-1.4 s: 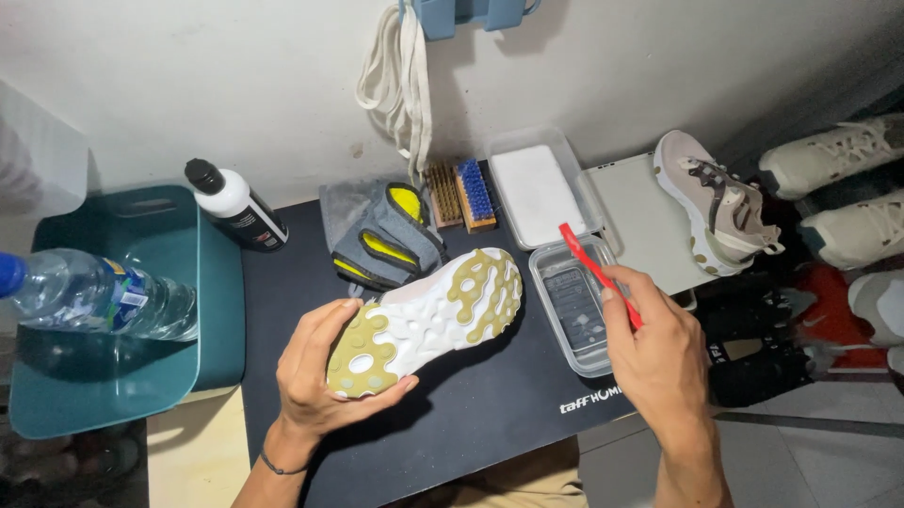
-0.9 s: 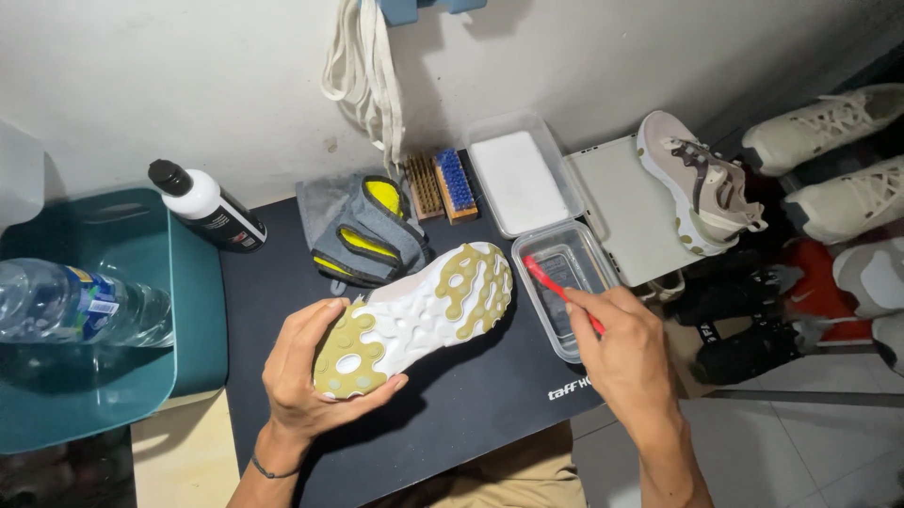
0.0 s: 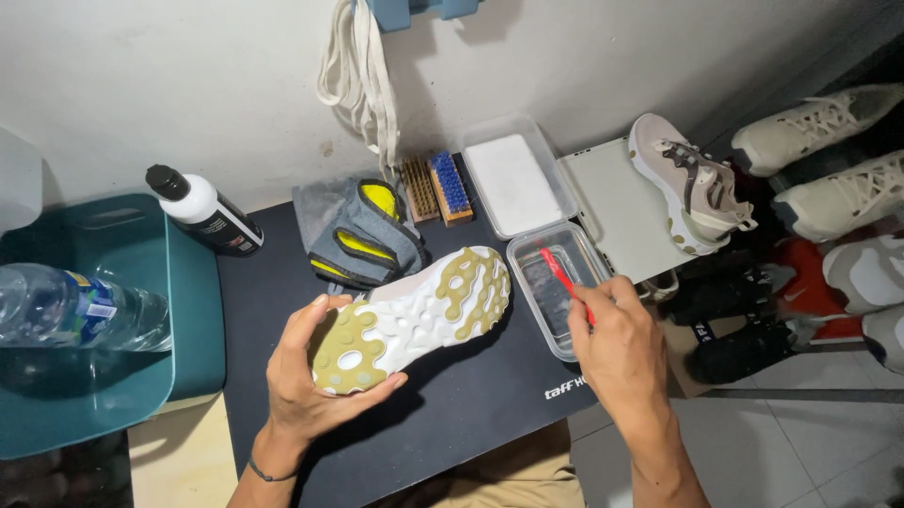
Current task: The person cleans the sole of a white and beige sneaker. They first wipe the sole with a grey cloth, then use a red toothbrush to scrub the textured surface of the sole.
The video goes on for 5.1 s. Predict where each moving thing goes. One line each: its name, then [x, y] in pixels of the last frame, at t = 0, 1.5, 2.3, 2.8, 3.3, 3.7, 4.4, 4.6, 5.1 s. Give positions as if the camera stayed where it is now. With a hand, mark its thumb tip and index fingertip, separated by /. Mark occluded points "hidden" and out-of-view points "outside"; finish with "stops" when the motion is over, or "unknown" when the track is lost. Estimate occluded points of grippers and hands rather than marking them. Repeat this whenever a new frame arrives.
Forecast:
white and beige sneaker: [411, 319] [410, 308] [350, 346] [326, 356] [348, 334] stops
red toothbrush: [575, 294] [582, 302] [538, 290] [398, 336] [398, 312] [396, 319] [397, 309] [398, 310] [380, 321]
left hand: [404, 374]/[322, 303] [399, 379]/[305, 275] [249, 334]/[269, 293] [236, 358]/[273, 310] [245, 326]/[293, 294] [244, 327]/[293, 295] [250, 327]/[295, 296] [252, 328]/[295, 297] [338, 403]/[293, 290]
right hand: [578, 306]/[575, 292] [589, 310]/[591, 296] [551, 293]/[537, 283] [358, 348]/[403, 343] [354, 322]/[389, 323] [353, 324]/[387, 326] [354, 315]/[390, 322] [359, 314]/[392, 322] [331, 341]/[362, 339]

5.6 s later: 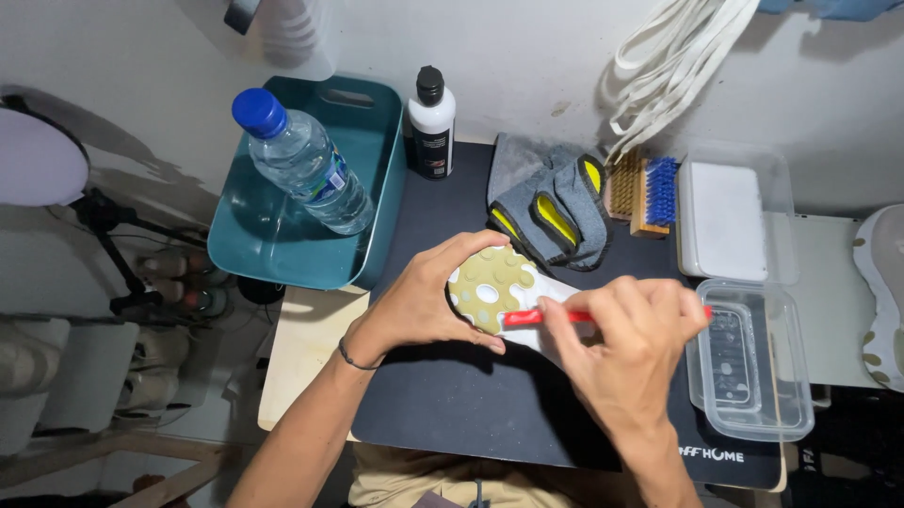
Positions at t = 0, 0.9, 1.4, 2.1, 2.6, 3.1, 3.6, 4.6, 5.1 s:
white and beige sneaker: [540, 305] [541, 319] [543, 318] [556, 305] stops
red toothbrush: [596, 315] [609, 275] [612, 293] [559, 326] [570, 341] [560, 328] [574, 344] [566, 323] [586, 342]
right hand: [544, 296]/[572, 318] [549, 264]/[583, 283] [559, 282]/[591, 305] [552, 333]/[544, 307] [561, 347]/[554, 316] [554, 336]/[546, 301] [563, 346]/[559, 318] [546, 319]/[543, 300] [576, 347]/[557, 319]

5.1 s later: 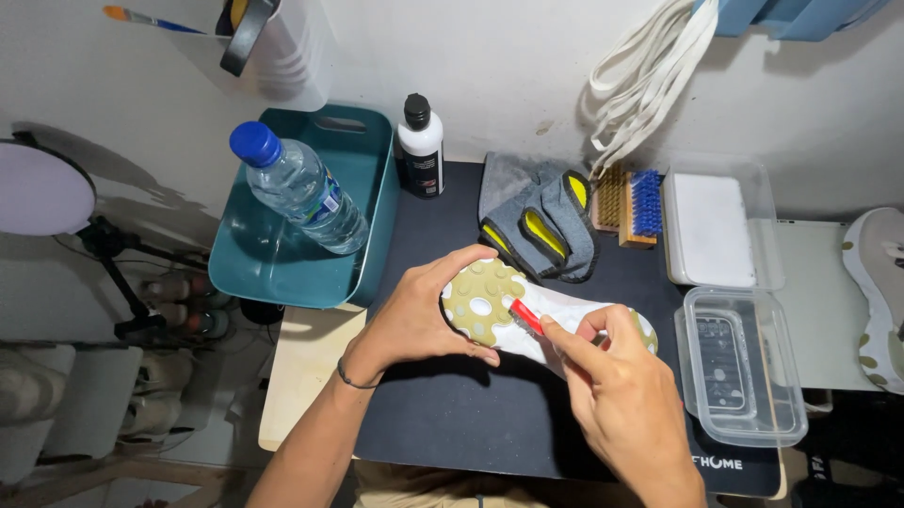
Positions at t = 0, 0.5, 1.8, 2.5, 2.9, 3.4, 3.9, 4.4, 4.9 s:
red toothbrush: [573, 350] [577, 326] [590, 342] [588, 311] [572, 318] [590, 319] [608, 314] [584, 354] [588, 351]
right hand: [564, 355]/[544, 329] [558, 333]/[534, 308] [563, 355]/[543, 322] [565, 331]/[536, 314] [545, 340]/[520, 320] [564, 335]/[539, 311] [566, 329]/[554, 307] [552, 351]/[540, 324] [563, 361]/[540, 334]

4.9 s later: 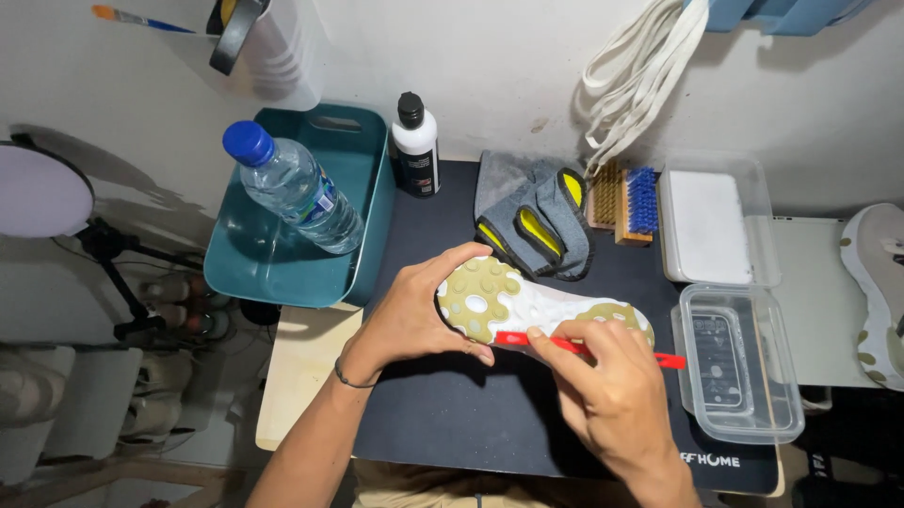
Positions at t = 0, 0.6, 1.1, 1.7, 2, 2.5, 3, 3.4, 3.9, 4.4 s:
red toothbrush: [582, 349] [582, 331] [567, 334] [579, 326] [587, 319] [568, 331] [571, 327] [594, 322] [580, 328] [588, 318]
right hand: [557, 359]/[534, 332] [555, 356]/[526, 337] [539, 362]/[513, 344] [559, 356]/[530, 338] [563, 349]/[538, 332] [550, 360]/[515, 346] [547, 357]/[523, 340] [562, 352]/[542, 334] [563, 362]/[534, 341] [556, 346]/[535, 324]

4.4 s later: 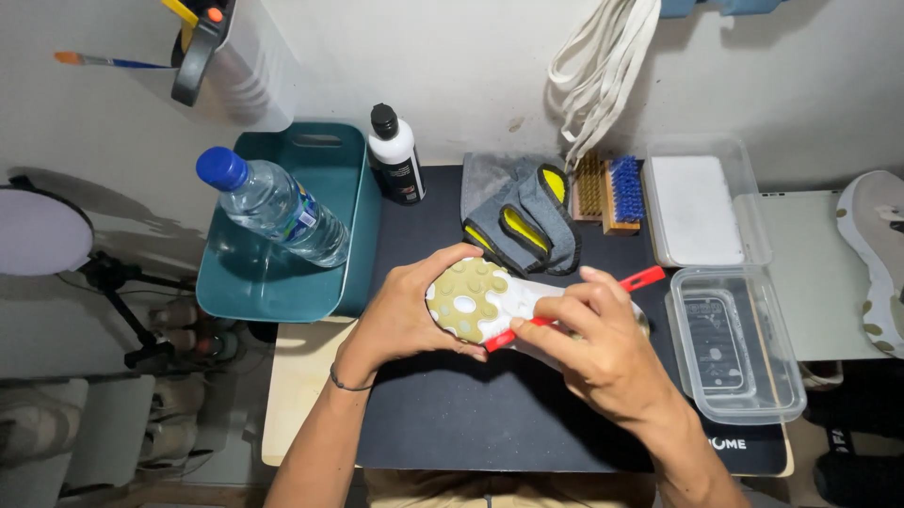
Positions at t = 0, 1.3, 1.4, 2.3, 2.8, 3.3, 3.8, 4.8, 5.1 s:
red toothbrush: [571, 310] [590, 308] [565, 329] [586, 288] [594, 295] [593, 313] [585, 314] [561, 318] [553, 329]
right hand: [541, 341]/[518, 321] [555, 347]/[538, 315] [545, 357]/[513, 338] [561, 292]/[536, 291] [569, 299]/[546, 296] [562, 333]/[539, 313] [554, 345]/[532, 322] [537, 342]/[507, 334] [531, 360]/[501, 347]

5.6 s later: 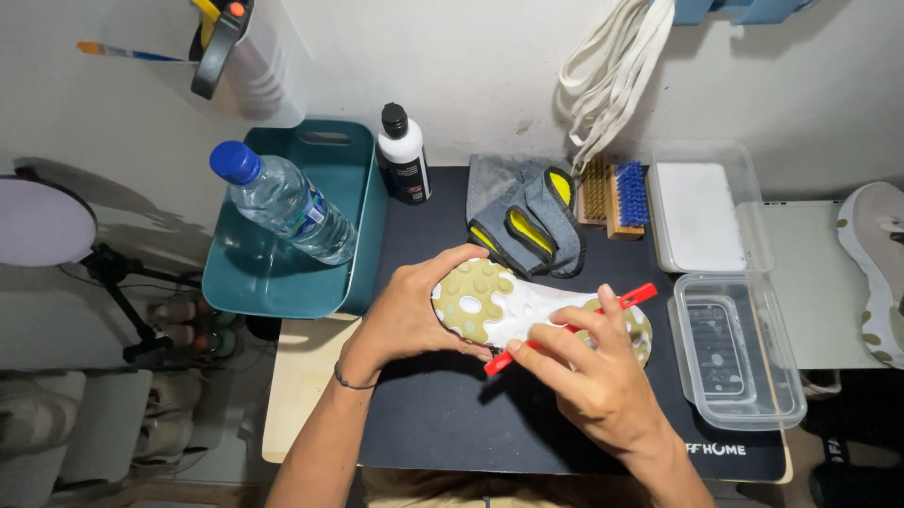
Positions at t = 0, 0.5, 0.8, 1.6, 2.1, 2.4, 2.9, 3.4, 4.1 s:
red toothbrush: [568, 330] [568, 319] [573, 316] [572, 306] [562, 298] [587, 294] [592, 299] [596, 297] [567, 301]
right hand: [546, 356]/[519, 349] [545, 352]/[521, 337] [546, 349]/[526, 335] [539, 341]/[529, 325] [522, 342]/[520, 319] [552, 332]/[541, 308] [560, 330]/[549, 313] [556, 332]/[550, 309] [529, 335]/[519, 315]

